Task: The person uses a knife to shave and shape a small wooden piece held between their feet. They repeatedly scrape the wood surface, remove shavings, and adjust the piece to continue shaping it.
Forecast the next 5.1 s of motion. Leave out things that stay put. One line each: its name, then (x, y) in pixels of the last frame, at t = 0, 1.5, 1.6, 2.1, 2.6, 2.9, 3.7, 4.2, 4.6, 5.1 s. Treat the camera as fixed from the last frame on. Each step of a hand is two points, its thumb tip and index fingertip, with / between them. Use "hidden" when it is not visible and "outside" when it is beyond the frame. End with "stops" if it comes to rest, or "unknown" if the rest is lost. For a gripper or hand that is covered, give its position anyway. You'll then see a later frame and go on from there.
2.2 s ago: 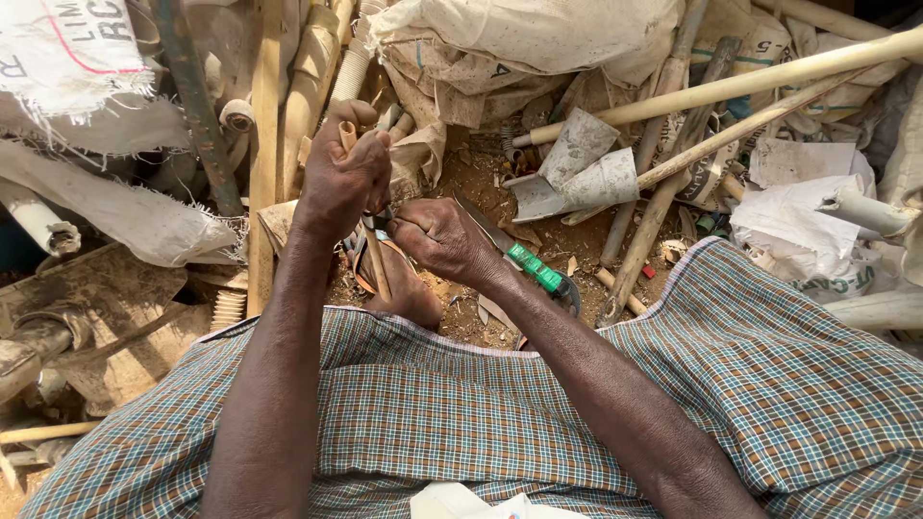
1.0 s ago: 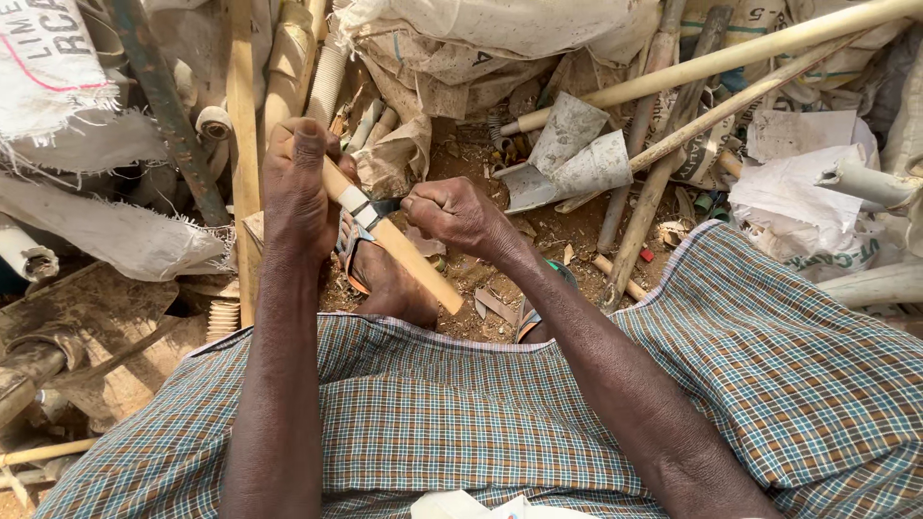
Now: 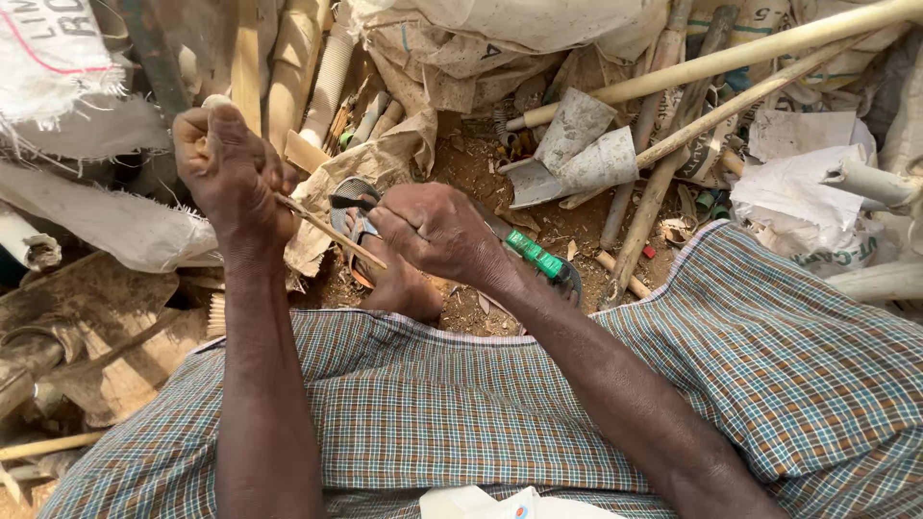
flat tan stick with a white band: (306, 215) (356, 177) (354, 174) (362, 195) (370, 215) (378, 220) (398, 232) (428, 216) (444, 219) (405, 210)
green-handled knife: (515, 238) (515, 238) (515, 238) (515, 238) (515, 238) (515, 238) (515, 238) (510, 229) (520, 228) (519, 196)
black tape strip: (350, 202) (395, 170) (391, 161) hidden hidden hidden hidden hidden hidden hidden
left hand: (225, 102)/(237, 121) (388, 168)/(387, 166) (385, 164)/(384, 165) (390, 131)/(389, 139) (396, 159)/(386, 155) (505, 174)/(496, 158) (394, 162)/(397, 172) (418, 184)/(408, 194) (443, 205)/(418, 199) (401, 212)/(385, 209)
right hand: (387, 213)/(413, 234) (402, 193)/(395, 180) (401, 190)/(395, 173) (444, 94)/(443, 99) (639, 56)/(639, 45) (628, 51)/(617, 38) (600, 189)/(590, 172) (540, 283)/(544, 252) (546, 271)/(539, 243) (567, 226)/(561, 207)

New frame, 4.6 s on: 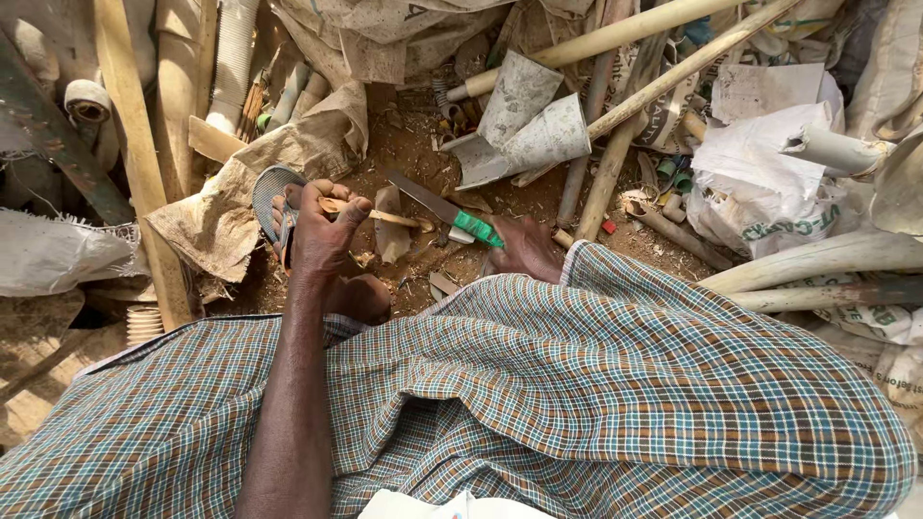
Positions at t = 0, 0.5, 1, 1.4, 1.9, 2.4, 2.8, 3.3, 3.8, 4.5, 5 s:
flat tan stick with a white band: (372, 213) (325, 209) (322, 202) (323, 200) (319, 213) stops
green-handled knife: (454, 216) (442, 191) (377, 160) (346, 205) (357, 207) (349, 197) (339, 213) (345, 203) (343, 206) (341, 204) (329, 208)
left hand: (366, 200)/(342, 194) (319, 213)/(305, 210) (289, 205)/(296, 234) (298, 208)/(297, 224) (292, 214)/(302, 228) (316, 227)/(310, 221) (314, 226)/(312, 227) (317, 229)/(314, 228) (312, 233)/(311, 229) (318, 233)/(315, 228) (319, 234)/(318, 230)
right hand: (496, 253)/(487, 224) (503, 210)/(498, 189) (418, 155)/(419, 140) (375, 247)/(379, 213) (388, 249)/(381, 204) (373, 214)/(370, 206) (364, 226)/(365, 208) (371, 224)/(364, 199) (374, 217)/(368, 187) (359, 218)/(360, 201) (359, 222)/(359, 196)

